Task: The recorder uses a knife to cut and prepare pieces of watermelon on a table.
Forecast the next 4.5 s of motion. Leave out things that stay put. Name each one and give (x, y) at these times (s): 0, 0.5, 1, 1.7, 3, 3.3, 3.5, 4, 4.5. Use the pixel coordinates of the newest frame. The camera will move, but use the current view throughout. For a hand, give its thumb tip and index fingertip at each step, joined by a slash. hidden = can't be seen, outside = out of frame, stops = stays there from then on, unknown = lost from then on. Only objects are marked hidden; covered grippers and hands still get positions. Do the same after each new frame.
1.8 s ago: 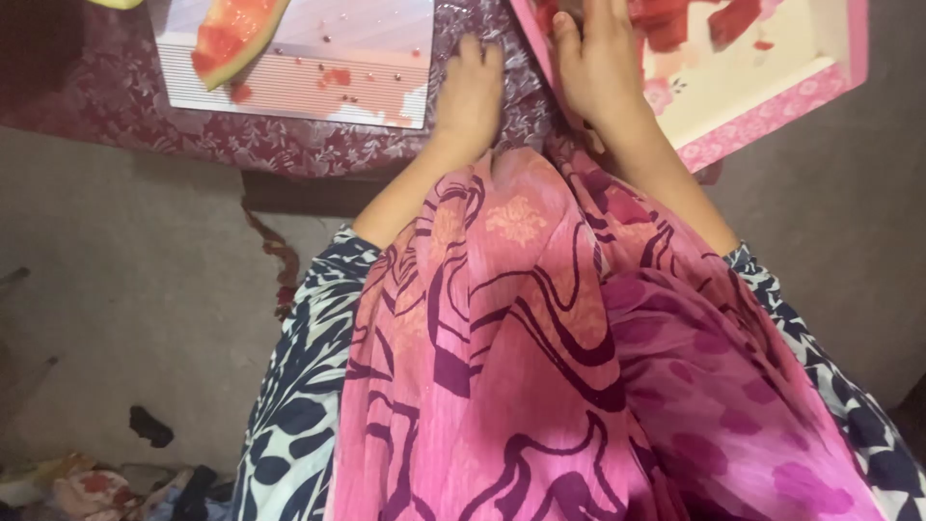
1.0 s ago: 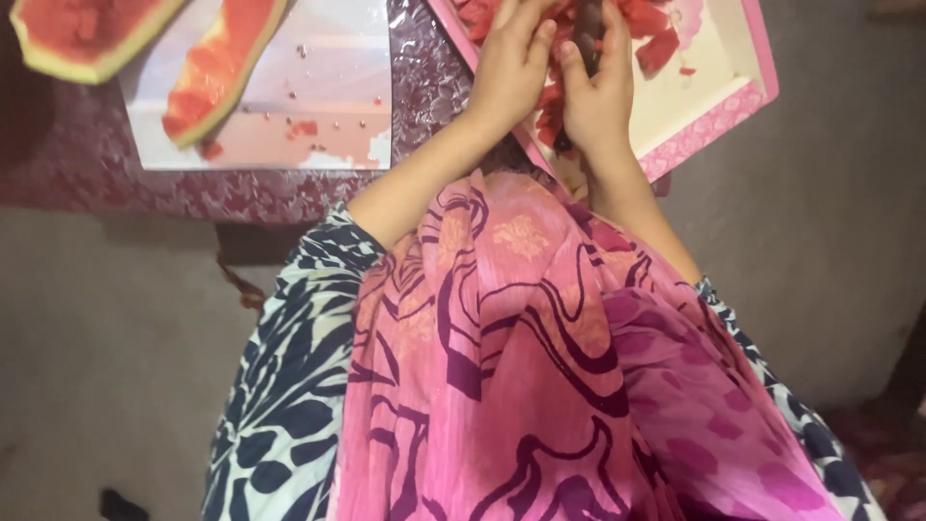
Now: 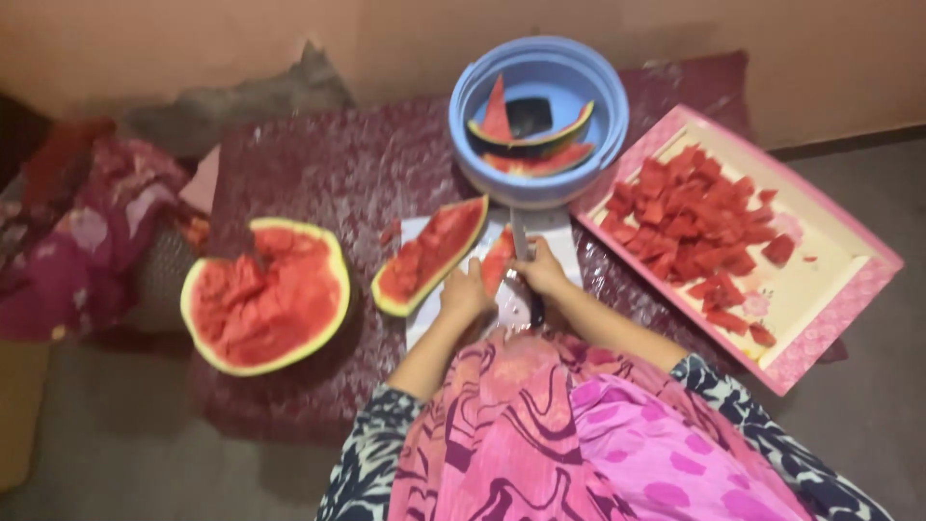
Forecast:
kitchen knife: (522, 253) (544, 222) (680, 138) (556, 252) hidden hidden hidden hidden hidden
thin watermelon rind strip: (496, 263) (522, 225) (625, 121) hidden hidden hidden hidden hidden hidden
large watermelon wedge: (430, 256) (430, 256) (430, 256) (497, 246) (511, 281) (519, 287) (520, 278) (518, 279) (510, 278)
left hand: (495, 301)/(474, 264) (513, 242)/(512, 216) (632, 184)/(640, 146) (460, 284)/(447, 257) (424, 300)/(427, 274) (447, 311)/(457, 296) (437, 305)/(441, 288) (446, 302)/(444, 283) (452, 304)/(447, 284)
right hand: (504, 262)/(520, 242) (516, 241)/(536, 222) (647, 137)/(673, 127) (523, 229)/(533, 206) unknown

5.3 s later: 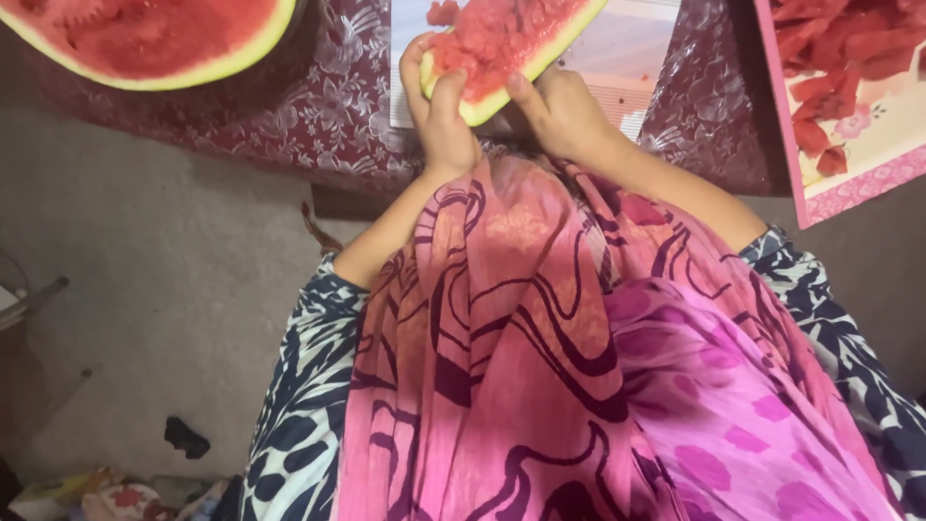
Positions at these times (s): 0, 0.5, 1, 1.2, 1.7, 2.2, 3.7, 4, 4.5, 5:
kitchen knife: hidden hidden hidden hidden (520, 71) (533, 102) hidden hidden hidden hidden
large watermelon wedge: (506, 43) (500, 46) (498, 50) (504, 50) outside outside (419, 30) stops
narrow watermelon slice with rind: hidden hidden hidden hidden outside (585, 6) (562, 12) (562, 30) (557, 35) (559, 43)
left hand: (456, 77)/(434, 38) (470, 76)/(438, 40) (469, 72)/(436, 32) (473, 74)/(443, 33) (458, 34)/outside (455, 14)/outside (519, 61)/outside (520, 12)/outside (528, 6)/outside (545, 8)/outside
right hand: (510, 78)/(520, 88) (521, 59)/(520, 115) (526, 48)/(536, 113) (517, 64)/(528, 124) (537, 55)/(533, 109) (545, 114)/(555, 95) (616, 9)/outside (587, 41)/(644, 6) (561, 52)/(617, 54) (566, 59)/(597, 67)

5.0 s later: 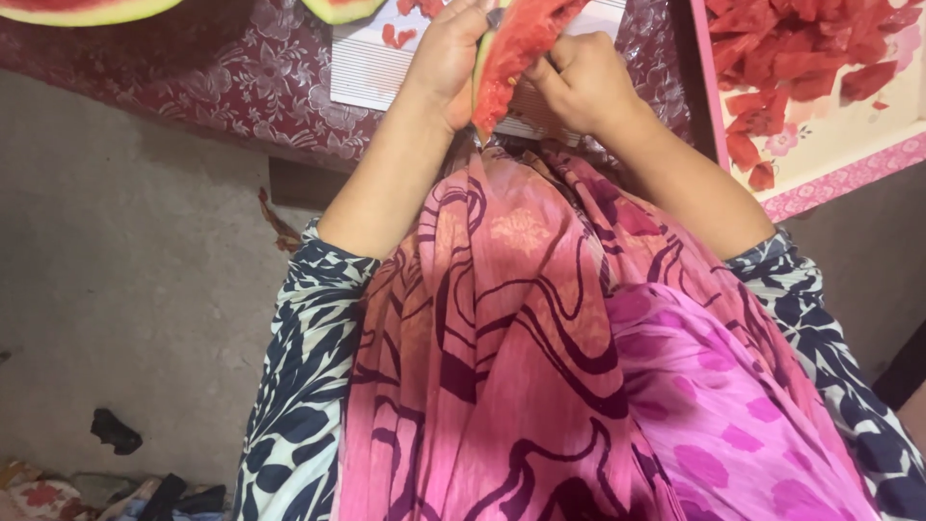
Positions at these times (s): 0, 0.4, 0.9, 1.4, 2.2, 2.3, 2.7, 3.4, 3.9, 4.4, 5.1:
kitchen knife: hidden hidden (464, 82) (634, 21) hidden hidden hidden (518, 19) (537, 27) (538, 52) (540, 81)
narrow watermelon slice with rind: (514, 51) (494, 48) (459, 36) (436, 44) (423, 27) stops
strip of watermelon flesh pieces: hidden hidden (548, 29) (584, 18) (524, 6) (518, 5) (514, 6) (532, 15) (553, 2) (520, 11) (520, 26)
left hand: (500, 6)/outside outside outside (537, 17)/(536, 14) (494, 52)/(514, 13) (502, 45)/(515, 15) (497, 45)/(509, 10) (481, 63)/(492, 25) (489, 63)/outside (484, 47)/outside (518, 44)/outside
right hand: (519, 60)/(549, 71) (484, 116)/(510, 40) (482, 85)/(509, 107) (630, 31)/outside (567, 64)/outside (569, 57)/outside (540, 64)/(525, 11) (538, 76)/(526, 16) (559, 65)/(552, 13) (550, 48)/outside (533, 54)/(545, 7)

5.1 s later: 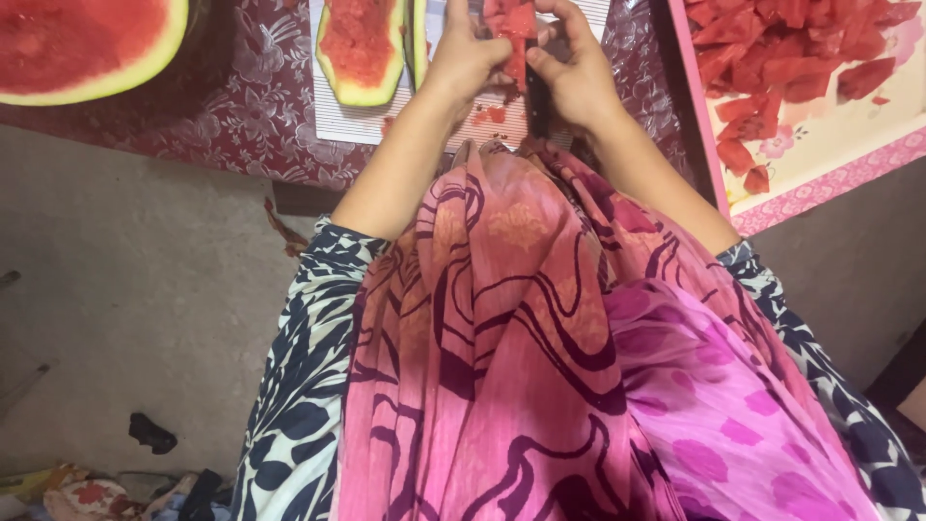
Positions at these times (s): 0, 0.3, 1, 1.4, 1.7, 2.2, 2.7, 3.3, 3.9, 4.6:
kitchen knife: (534, 80) (527, 86) (668, 18) (848, 67) (788, 37) outside outside (560, 26) (582, 43) outside
strip of watermelon flesh pieces: (511, 26) (507, 36) outside (873, 10) outside hidden hidden hidden hidden hidden
small watermelon chunk: hidden hidden outside outside outside outside outside outside (555, 13) outside
left hand: (510, 44)/outside (503, 45)/outside (633, 24)/outside (849, 32)/outside (857, 3)/outside outside (536, 71)/(534, 60) (522, 48)/outside (558, 44)/outside (690, 23)/outside
right hand: (526, 54)/(535, 7) (524, 49)/(535, 23) (650, 49)/outside (859, 44)/outside (925, 19)/outside outside outside (579, 39)/(575, 12) (588, 56)/(588, 17) (707, 45)/(718, 8)

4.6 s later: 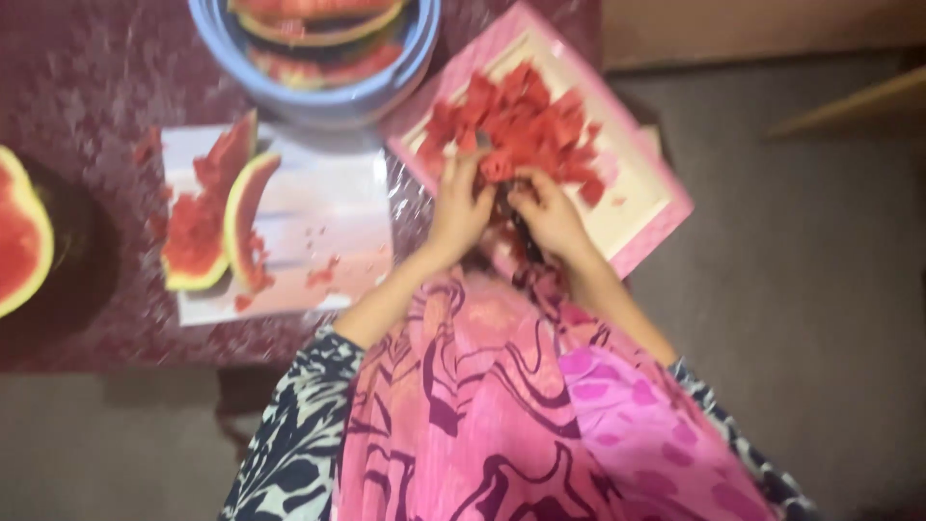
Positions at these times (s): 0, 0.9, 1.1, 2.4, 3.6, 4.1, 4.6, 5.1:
kitchen knife: (492, 156) (474, 170) (427, 200) (417, 182) (402, 163) (445, 218) (479, 261) hidden
large watermelon wedge: (205, 214) (205, 214) (205, 214) (205, 214) (250, 263) (299, 248) (314, 273) (322, 277)
narrow watermelon slice with rind: (245, 220) (245, 220) (245, 220) (376, 204) (435, 76) hidden hidden hidden
left hand: (488, 187)/(487, 148) (420, 210)/(410, 194) (354, 227)/(334, 210) (375, 238)/(364, 212) (304, 209)/(274, 186) (315, 268)/(267, 237) (321, 275)/(316, 251) (311, 291)/(315, 266)
right hand: (512, 196)/(511, 174) (498, 186)/(485, 161) (447, 213)/(429, 185) (408, 219)/(420, 169) (393, 187)/(399, 160) unknown

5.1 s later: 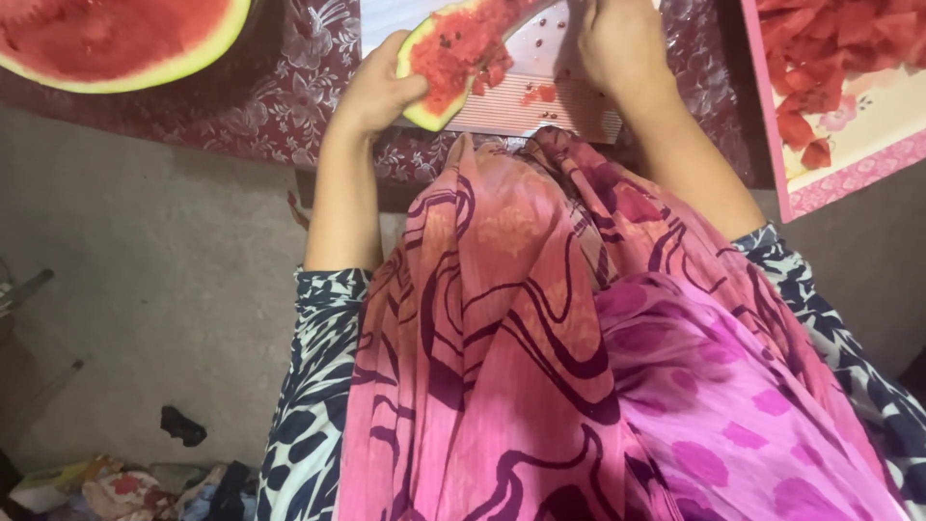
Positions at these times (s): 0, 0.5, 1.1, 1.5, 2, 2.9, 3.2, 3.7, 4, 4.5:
kitchen knife: hidden hidden hidden hidden outside (524, 24) (566, 29) (570, 34) (622, 25) outside
large watermelon wedge: (460, 55) (462, 55) (475, 51) (411, 41) (370, 27) (360, 22) stops
handful of watermelon chunks: hidden hidden hidden hidden hidden outside (509, 9) (535, 26) (585, 11) outside
left hand: (425, 83)/(431, 49) (434, 80)/(440, 33) (452, 78)/(460, 28) (374, 66)/(385, 17) (334, 84)/(336, 33) (498, 23)/outside (494, 31)/outside (531, 44)/(525, 8) (577, 34)/outside (714, 33)/outside
right hand: outside outside/(578, 1) (536, 3)/(551, 17) (567, 9)/(593, 14) outside (549, 57)/(547, 40) (570, 55)/(596, 39) (536, 48)/(552, 25) (586, 29)/outside (731, 29)/outside

